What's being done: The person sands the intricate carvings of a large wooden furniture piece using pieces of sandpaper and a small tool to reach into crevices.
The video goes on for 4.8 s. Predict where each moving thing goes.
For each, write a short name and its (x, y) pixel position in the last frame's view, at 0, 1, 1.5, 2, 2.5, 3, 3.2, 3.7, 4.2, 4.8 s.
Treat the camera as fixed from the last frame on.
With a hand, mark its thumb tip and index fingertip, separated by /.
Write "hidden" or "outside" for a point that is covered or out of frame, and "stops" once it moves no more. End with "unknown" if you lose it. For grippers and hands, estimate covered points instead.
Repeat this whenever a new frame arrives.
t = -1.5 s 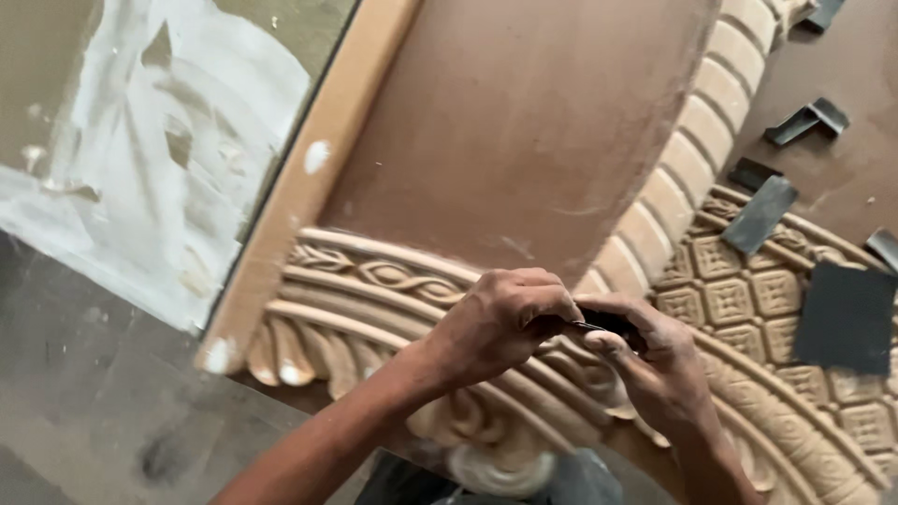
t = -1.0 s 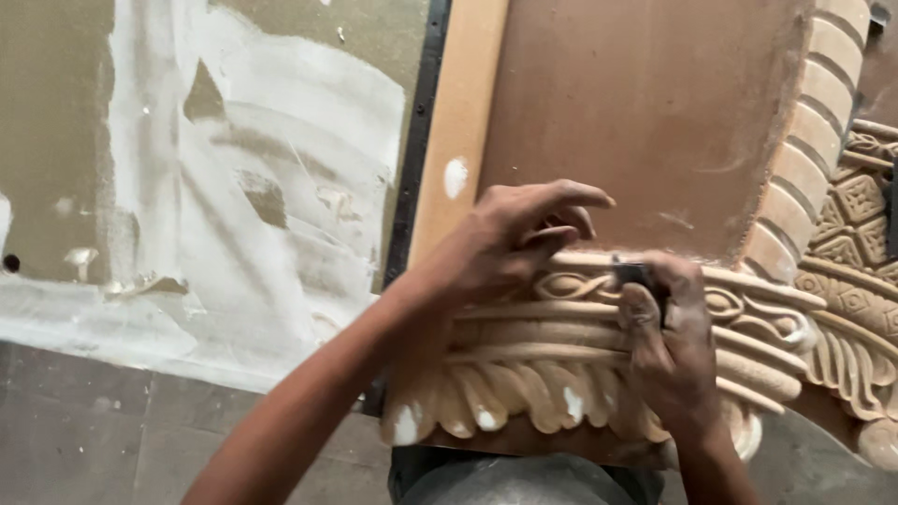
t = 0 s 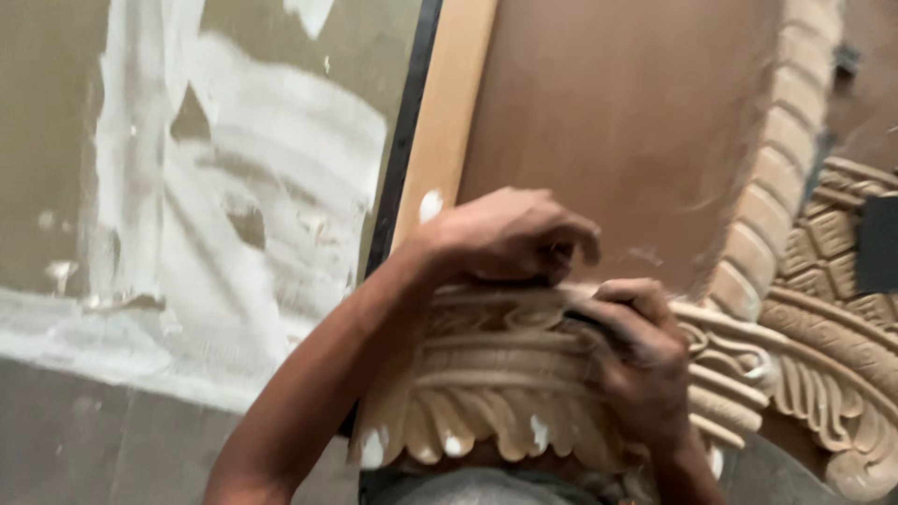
worn grey sandpaper strip: (586, 321) (557, 328) (648, 311) (699, 355) (821, 331) (768, 293) (768, 287) (787, 253) (768, 216) (768, 216)
carved wooden lid panel: (617, 140) (617, 140) (617, 140) (617, 140) (617, 140) (617, 140) (617, 140) (617, 140) (707, 94) (737, 275)
left hand: (553, 269)/(581, 260) (553, 275)/(583, 259) (622, 302)/(640, 291) (683, 345)/(686, 327) (806, 306)/(786, 300) (748, 334)/(719, 300) (752, 334)/(718, 305) (710, 302)/(728, 259) (703, 229)/(711, 203) outside
right hand: (577, 334)/(577, 307) (569, 325)/(563, 310) (634, 317)/(624, 300) (672, 355)/(664, 342) (821, 335)/(805, 330) (803, 299)/(788, 305) (772, 301)/(762, 300) (780, 266)/(816, 251) (698, 303)/(735, 258) (689, 297)/(719, 263)

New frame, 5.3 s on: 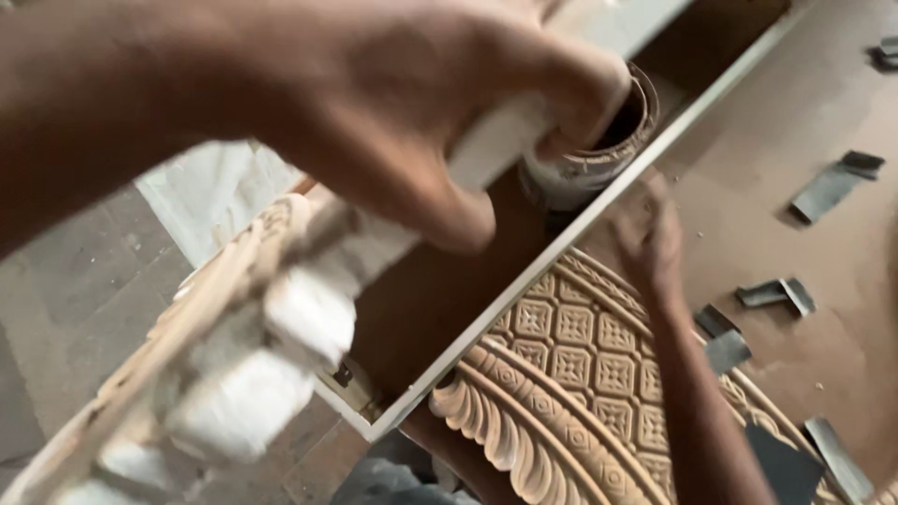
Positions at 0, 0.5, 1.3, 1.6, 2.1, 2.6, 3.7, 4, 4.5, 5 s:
carved wooden lid panel: (393, 196) (501, 52) (582, 57) (597, 48) (589, 29) (563, 40) (592, 110) (556, 81) (639, 63) (681, 58)
left hand: (459, 225)/(542, 174) (440, 173)/(555, 105) (460, 139)/(577, 73) (473, 144)/(592, 77) (479, 153)/(598, 98) (451, 193)/(566, 139) (581, 342)/(619, 291) (506, 236)/(544, 197) (567, 218)/(636, 165) (618, 279)/(698, 226)
right hand: (608, 210)/(642, 171) (488, 208)/(500, 184) (418, 312)/(420, 290) (489, 179)/(498, 165) (507, 114)/(516, 108) (543, 117)/(548, 116) (594, 280)/(595, 268) (542, 200)/(549, 167) (530, 153)/(524, 149) (542, 137)/(540, 133)

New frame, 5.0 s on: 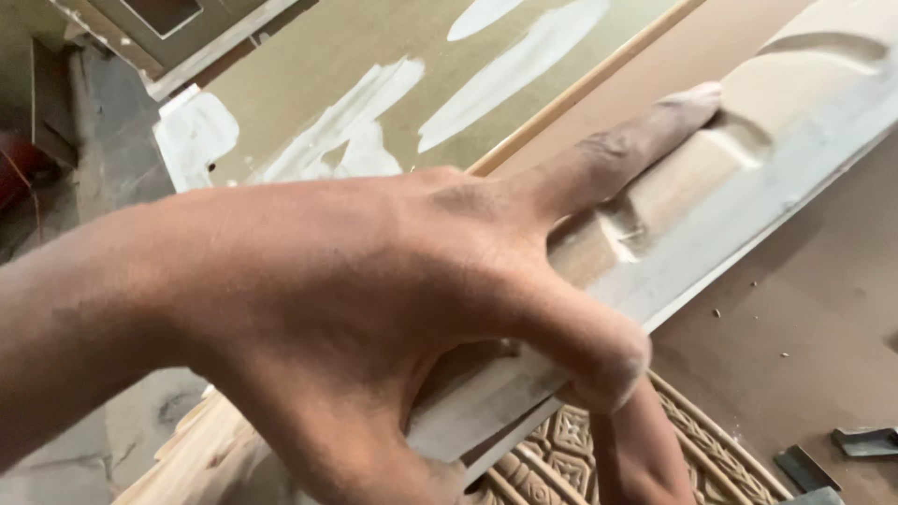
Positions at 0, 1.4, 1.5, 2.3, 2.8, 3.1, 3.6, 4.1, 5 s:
carved wooden lid panel: (645, 182) (649, 176) (646, 186) (584, 219) (584, 254) (588, 286) stops
folded black sandpaper piece: hidden hidden hidden (678, 290) outside outside outside (528, 456) (478, 309)
left hand: outside/(599, 465) outside outside (458, 498)/(544, 418) (599, 472)/(664, 448) (634, 475)/(676, 470) (596, 490)/(630, 477) (506, 430)/(537, 426) (485, 259)/(488, 251)
right hand: (583, 218)/(580, 213) (574, 236)/(572, 228) (581, 230)/(579, 223) (713, 283)/(690, 269) outside outside outside (518, 492)/(561, 485) (472, 314)/(480, 297)

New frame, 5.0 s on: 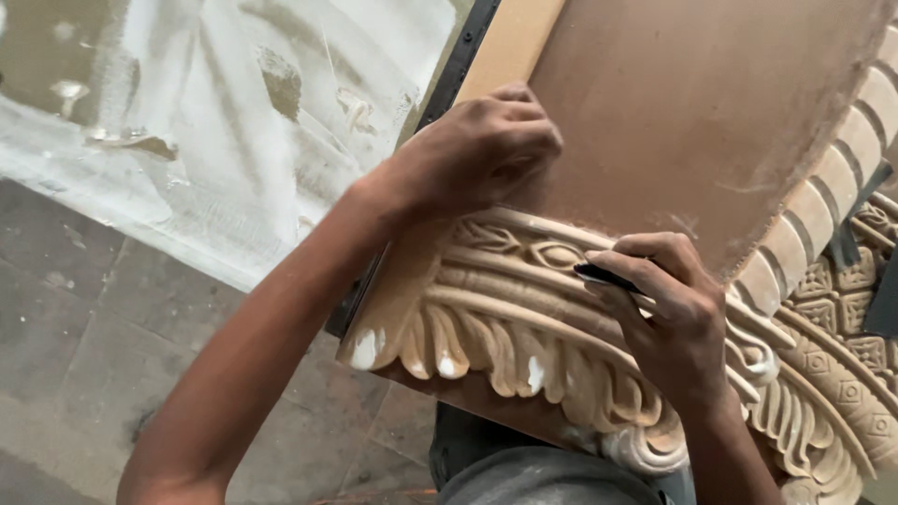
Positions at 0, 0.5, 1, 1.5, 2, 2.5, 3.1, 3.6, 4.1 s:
folded black sandpaper piece: (606, 276) (580, 240) (575, 244) (566, 261) (558, 254) (577, 251) (593, 252) (596, 246) (636, 244)
left hand: (547, 166)/(557, 152) (538, 140)/(544, 130) (526, 139)/(530, 132) (522, 132)/(525, 127) (515, 126)/(519, 125) (512, 120)/(512, 125) (508, 125)/(507, 131) (511, 133)/(515, 134) (516, 162)/(522, 149)
right hand: (590, 282)/(598, 255) (553, 250)/(555, 234) (559, 255)/(553, 238) (554, 263)/(562, 245) (554, 261)/(549, 245) (561, 270)/(560, 247) (575, 251)/(575, 238) (589, 273)/(577, 254) (625, 274)/(611, 253)

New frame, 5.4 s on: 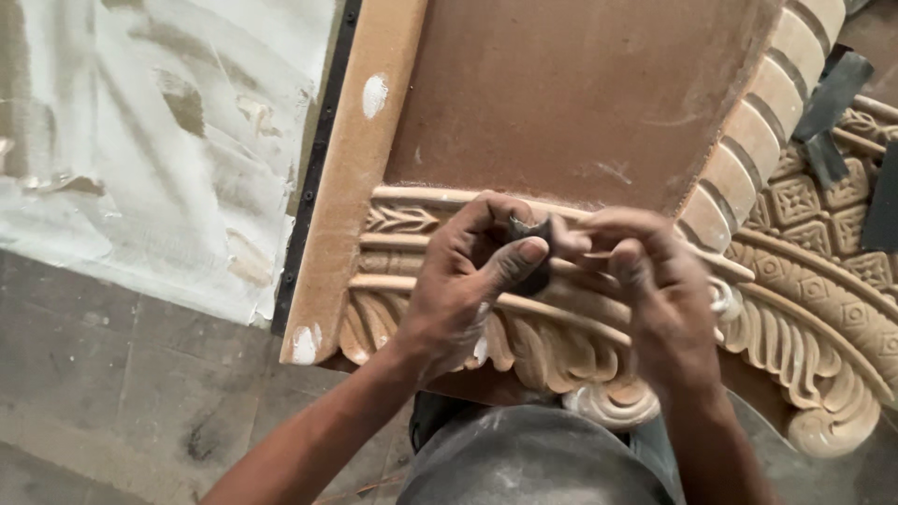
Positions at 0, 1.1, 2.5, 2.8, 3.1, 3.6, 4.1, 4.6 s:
folded black sandpaper piece: (529, 252) hidden hidden hidden hidden (530, 216) (514, 229) hidden
left hand: (538, 249)/(538, 233) (493, 220)/(516, 202) (540, 212)/(527, 214) (506, 211)/(486, 214) (548, 211)/(536, 215) (540, 219)/(553, 215) (522, 229)/(529, 231) (553, 207)/(550, 213)
right hand: (624, 252)/(591, 235) (609, 146)/(624, 122) (605, 143)/(637, 108) (610, 142)/(637, 111) (603, 146)/(635, 108) (636, 155)/(660, 119) (641, 155)/(664, 120) (633, 156)/(666, 119)

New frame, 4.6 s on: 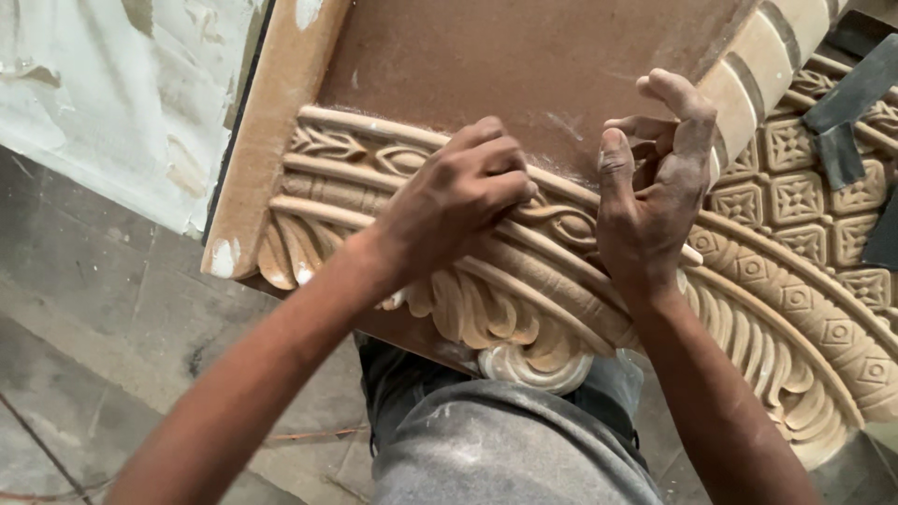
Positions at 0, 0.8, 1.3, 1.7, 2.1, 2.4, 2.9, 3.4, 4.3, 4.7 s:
folded black sandpaper piece: hidden hidden hidden hidden (547, 205) hidden hidden hidden hidden (717, 194)
left hand: (521, 181)/(516, 186) (547, 187)/(528, 198) (514, 184)/(507, 189) (566, 215)/(555, 213) (565, 216)/(571, 221) (590, 195)/(589, 204) (619, 224)/(605, 225) (598, 226)/(593, 231) (589, 242)/(604, 230) (742, 199)/(767, 174)
right hand: (613, 133)/(649, 89) (657, 133)/(719, 90) (664, 131)/(727, 90) (674, 148)/(739, 104) (721, 167)/(791, 131) (723, 167)/(833, 131) (738, 163)/(844, 138) (729, 163)/(839, 129) (736, 170)/(825, 136) (754, 216)/(758, 141)

